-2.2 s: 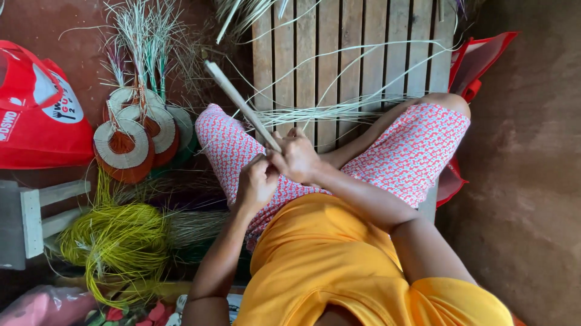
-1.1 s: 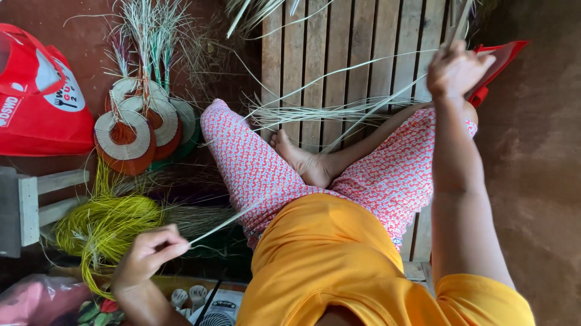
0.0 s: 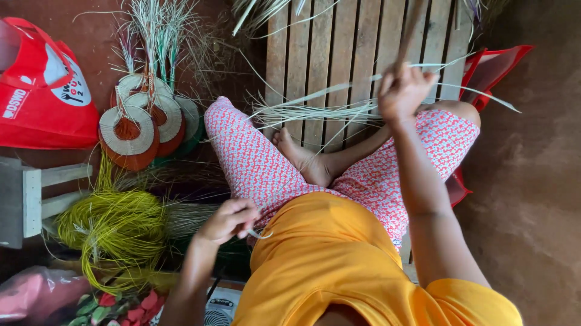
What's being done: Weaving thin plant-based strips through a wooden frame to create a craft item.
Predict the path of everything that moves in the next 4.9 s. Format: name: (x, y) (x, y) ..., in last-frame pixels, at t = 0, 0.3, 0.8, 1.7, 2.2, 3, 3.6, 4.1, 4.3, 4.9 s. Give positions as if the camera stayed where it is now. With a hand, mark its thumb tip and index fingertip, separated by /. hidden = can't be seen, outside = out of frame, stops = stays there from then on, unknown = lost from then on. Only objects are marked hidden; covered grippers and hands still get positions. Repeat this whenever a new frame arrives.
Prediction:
flat wooden stick: (410, 36) (494, 25) (335, 78) (497, 48) (522, 70) (525, 33) (282, 66) (240, 95) (294, 59) (344, 46)
thin pale plant strip: (336, 91) (207, 217) hidden hidden hidden hidden hidden hidden hidden hidden
pair of long pale plant strips: (363, 81) (363, 81) (363, 81) (322, 88) (332, 93) (347, 64) (339, 121) (334, 113) (338, 115) (353, 95)
left hand: (256, 211)/(255, 217) (171, 242)/(177, 247) (206, 158)/(206, 156) (264, 143)/(266, 136) (255, 130)/(256, 121) (282, 130)/(281, 131) (288, 135)/(285, 136) (283, 152)/(280, 156) (287, 165)/(282, 174) (274, 166)/(268, 177)
right hand: (388, 68)/(391, 74) (469, 48)/(467, 45) (319, 118)/(322, 128) (457, 46)/(444, 64) (499, 61)/(487, 69) (482, 69)/(469, 81) (284, 115)/(299, 129) (273, 129)/(282, 135) (308, 97)/(314, 103) (351, 94)/(352, 94)

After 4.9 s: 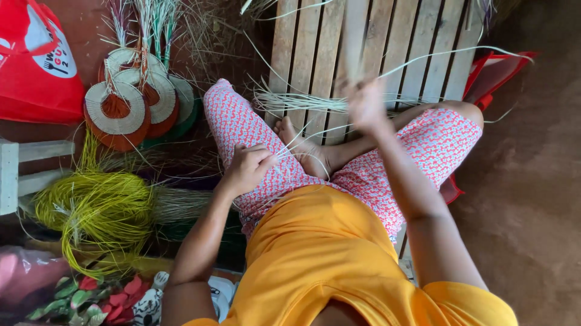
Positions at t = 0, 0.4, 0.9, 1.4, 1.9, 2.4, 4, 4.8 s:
flat wooden stick: (355, 41) (252, 91) (310, 47) (435, 28) (256, 94) (253, 100) (290, 157) (475, 24)
pair of long pale plant strips: (381, 80) (360, 95) (362, 96) (361, 104) (353, 95) (357, 95) (360, 103) (367, 117)
left hand: (275, 156)/(268, 167) (282, 150)/(281, 155) (283, 160)/(276, 178) (256, 177)/(256, 187) (281, 152)/(275, 161) (282, 154)/(279, 160) (280, 154)/(276, 167) (249, 206)/(250, 214)
right hand: (357, 90)/(358, 90) (275, 130)/(282, 134) (320, 85)/(326, 90) (422, 50)/(421, 59) (270, 140)/(279, 141) (273, 138)/(281, 138) (284, 161)/(282, 151) (453, 39)/(471, 14)

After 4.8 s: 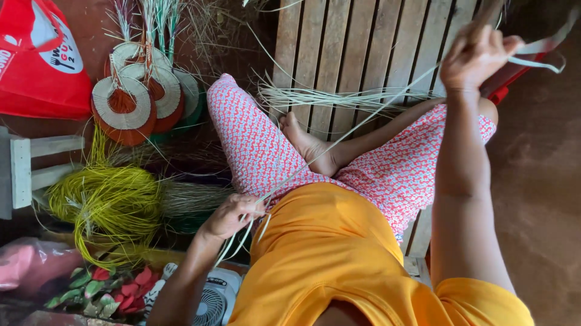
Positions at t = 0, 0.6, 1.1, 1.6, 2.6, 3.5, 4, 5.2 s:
flat wooden stick: (488, 14) (272, 89) (255, 106) (360, 33) (342, 47) (319, 53) (297, 57) (399, 38)
pair of long pale plant strips: (372, 116) (338, 92) (341, 96) (336, 119) (385, 95) (379, 114) (377, 97) (353, 93)
left hand: (253, 207)/(255, 216) (292, 161)/(287, 166) (291, 164)/(288, 167) (256, 209)/(241, 223) (326, 130)/(324, 130) (322, 136)/(325, 135) (317, 132)/(316, 134) (268, 164)/(266, 171)
right hand: (465, 30)/(484, 3) (280, 140)/(291, 147) (275, 144)/(286, 146) (360, 72)/(365, 77) (334, 99)/(337, 119) (328, 111)/(338, 127) (317, 115)/(321, 118) (391, 72)/(395, 68)

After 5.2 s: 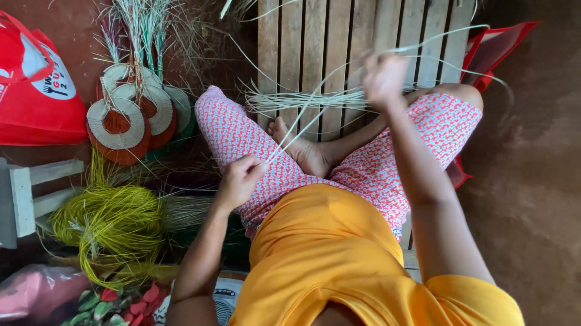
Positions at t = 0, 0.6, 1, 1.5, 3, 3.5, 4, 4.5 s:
flat wooden stick: (381, 32) (276, 58) (394, 24) (277, 151) (268, 71) (298, 36) outside outside
pair of long pale plant strips: (340, 91) (353, 91) (344, 118) (331, 80) (363, 72) (364, 74) (348, 104) (420, 58)
left hand: (263, 169)/(262, 175) (289, 159)/(289, 167) (273, 204)/(270, 215) (277, 157)/(280, 162) (290, 141)/(290, 141) (303, 139)/(300, 142) (256, 189)/(253, 196) (311, 87)/(316, 63)
right hand: (377, 66)/(381, 62) (295, 105)/(301, 108) (385, 48)/(388, 57) (284, 160)/(287, 153) (283, 121)/(291, 127) (307, 83)/(306, 85) (410, 32)/(411, 38) (371, 49)/(379, 57)

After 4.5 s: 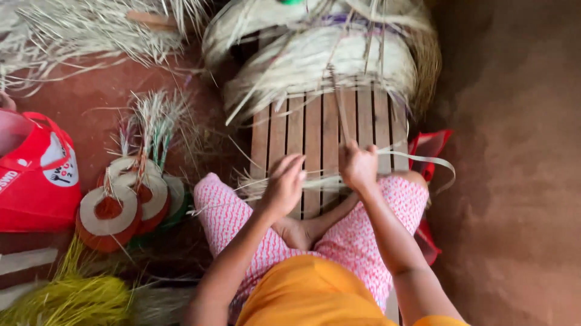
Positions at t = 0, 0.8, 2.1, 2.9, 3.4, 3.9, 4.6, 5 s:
flat wooden stick: (341, 110) (285, 152) (261, 170) (287, 143) (338, 129) (399, 109) (333, 157) (422, 97)
pair of long pale plant strips: (377, 156) (349, 171) (316, 190) (297, 209) (271, 214) (277, 211) (287, 206) (305, 183)
left hand: (299, 173)/(302, 157) (303, 208)/(300, 213) (289, 227)/(287, 232) (291, 231)/(291, 247) (163, 279)/(167, 292) unknown
right hand: (341, 149)/(348, 155) (301, 186)/(306, 189) (279, 214)/(278, 209) (293, 177)/(297, 182) (340, 158)/(342, 164) (378, 139)/(377, 149) (302, 182)/(298, 188) (382, 128)/(380, 133)

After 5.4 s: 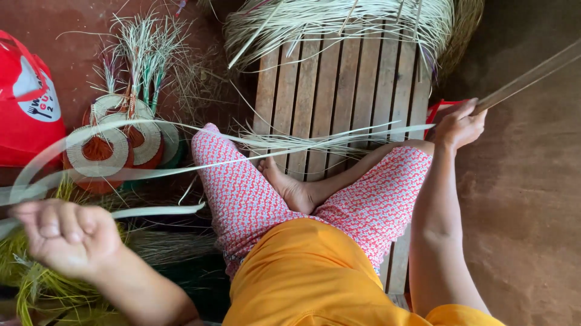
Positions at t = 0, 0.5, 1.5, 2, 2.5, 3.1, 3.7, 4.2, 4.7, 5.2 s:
flat wooden stick: (522, 81) (295, 102) (404, 81) (358, 77) (317, 102) (285, 122) (264, 126) (270, 98) (307, 122) (451, 110)
pair of long pale plant strips: (209, 165) (278, 157) (174, 190) (303, 142) (307, 170) (311, 196) (293, 189) (275, 160) (225, 140) (200, 69)
left hand: (34, 215)/(28, 206) (282, 182)/(283, 179) outside/(2, 278) (297, 155)/(294, 157) (193, 153)/(192, 154) (308, 205)/(314, 201) (300, 218)/(308, 213) (275, 145)/(276, 142) (70, 165)/(59, 163) (53, 163)/(66, 146)
right hand: (476, 100)/(464, 104) (291, 149)/(292, 167) (393, 108)/(395, 117) (313, 138)/(310, 141) unknown

